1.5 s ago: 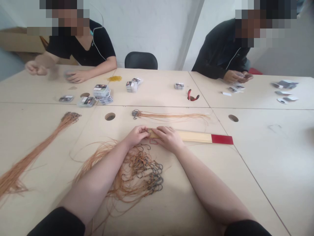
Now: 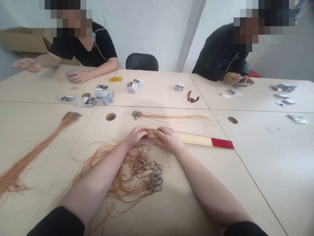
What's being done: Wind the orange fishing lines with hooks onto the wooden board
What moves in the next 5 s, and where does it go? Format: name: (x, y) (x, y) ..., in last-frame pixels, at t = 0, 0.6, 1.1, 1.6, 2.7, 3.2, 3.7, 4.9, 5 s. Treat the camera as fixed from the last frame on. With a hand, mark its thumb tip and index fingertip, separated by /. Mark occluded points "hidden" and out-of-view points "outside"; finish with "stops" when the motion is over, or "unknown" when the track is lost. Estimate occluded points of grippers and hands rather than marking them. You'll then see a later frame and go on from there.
wooden board with red end: (191, 139) (200, 146) (203, 139) (195, 132) (198, 131) (197, 132) (191, 136) (188, 138) (188, 138)
left hand: (149, 133)/(150, 135) (149, 130)/(150, 133) (150, 131)/(151, 133) (150, 131)/(151, 133) (152, 136)/(151, 134) (153, 137)/(152, 134) (141, 121)/(144, 125) stops
right hand: (154, 140)/(153, 131) (157, 138)/(157, 136) (162, 139)/(160, 135) (158, 142)/(154, 134) (160, 143)/(155, 136) (160, 143)/(154, 137) (154, 143)/(152, 137) (154, 140)/(153, 141) (154, 141)/(152, 142)

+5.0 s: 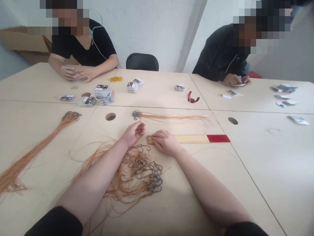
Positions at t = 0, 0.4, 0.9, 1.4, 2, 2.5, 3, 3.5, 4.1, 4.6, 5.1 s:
orange fishing line with hook: (148, 134) (150, 130) (153, 127) (153, 127) (157, 125) (167, 122) (169, 122) stops
left hand: (141, 122)/(143, 125) (141, 122)/(143, 125) (143, 123)/(146, 126) (144, 123)/(149, 127) (142, 123)/(147, 123) (133, 117)/(138, 117) (129, 117)/(137, 115) (130, 119)/(136, 115) (129, 118)/(137, 115) (130, 120)/(135, 116) (132, 120)/(135, 117)
right hand: (154, 142)/(152, 142) (155, 140)/(150, 135) (158, 137)/(152, 130) (158, 137)/(152, 130) (163, 133)/(159, 126) (185, 122)/(183, 115) (197, 122)/(203, 111) (193, 123)/(202, 111) (192, 124)/(199, 112) (191, 124)/(197, 114) (190, 124)/(196, 116)

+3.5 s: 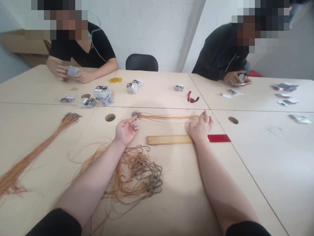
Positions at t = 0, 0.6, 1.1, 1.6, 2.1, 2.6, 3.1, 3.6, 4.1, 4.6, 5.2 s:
left hand: (129, 120)/(136, 115) (128, 119)/(136, 116) (130, 121)/(135, 117) (132, 121)/(134, 118) (129, 121)/(130, 115) (122, 120)/(120, 112) (128, 121)/(130, 114) (140, 127)/(142, 124) (142, 128)/(144, 123) (142, 128)/(144, 123) (146, 126)/(146, 121)
right hand: (193, 123)/(201, 111) (192, 124)/(199, 112) (191, 124)/(197, 114) (190, 124)/(195, 115) (190, 124)/(195, 115) (193, 123)/(197, 112) (175, 127)/(173, 119) (155, 149)/(146, 148) (201, 132)/(198, 130) (203, 124)/(202, 122) (204, 124)/(204, 122)

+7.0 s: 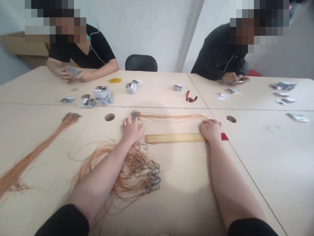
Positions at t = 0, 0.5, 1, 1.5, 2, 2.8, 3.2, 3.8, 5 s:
left hand: (142, 123)/(138, 118) (143, 124)/(141, 119) (137, 125)/(132, 120) (139, 126)/(134, 119) (139, 126)/(134, 119) (139, 126)/(134, 119) (139, 127)/(135, 121) (139, 126)/(132, 118) (140, 127)/(133, 119)
right hand: (203, 124)/(202, 124) (202, 123)/(202, 120) (145, 117)/(143, 114) (140, 118)/(137, 119) (142, 119)/(137, 119) (143, 120)/(138, 118) (141, 120)/(136, 119) (141, 119)/(136, 118) (142, 118)/(136, 114)

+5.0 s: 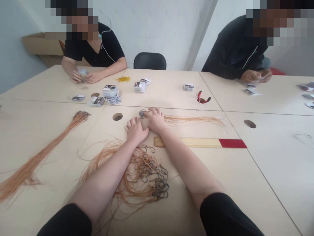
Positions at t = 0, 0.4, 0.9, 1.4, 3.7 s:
orange fishing line with hook: hidden hidden hidden (149, 147) (234, 114)
right hand: (151, 119)/(144, 114) (162, 107)/(162, 91) (165, 144)/(160, 147) (153, 151)/(154, 150) (237, 124)/(224, 123)

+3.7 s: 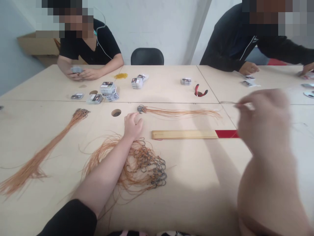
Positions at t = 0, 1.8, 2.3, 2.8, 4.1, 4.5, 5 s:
orange fishing line with hook: (225, 103) (163, 128) (233, 134) (175, 128) (154, 129) (155, 128) (157, 128)
left hand: (141, 119)/(140, 113) (160, 132)/(159, 130) (158, 140)/(157, 130) (159, 138)/(159, 127) (158, 139)/(162, 129) (154, 135)/(161, 127) (157, 133)/(162, 129)
right hand: (227, 113)/(216, 113) (169, 125)/(165, 125) unknown

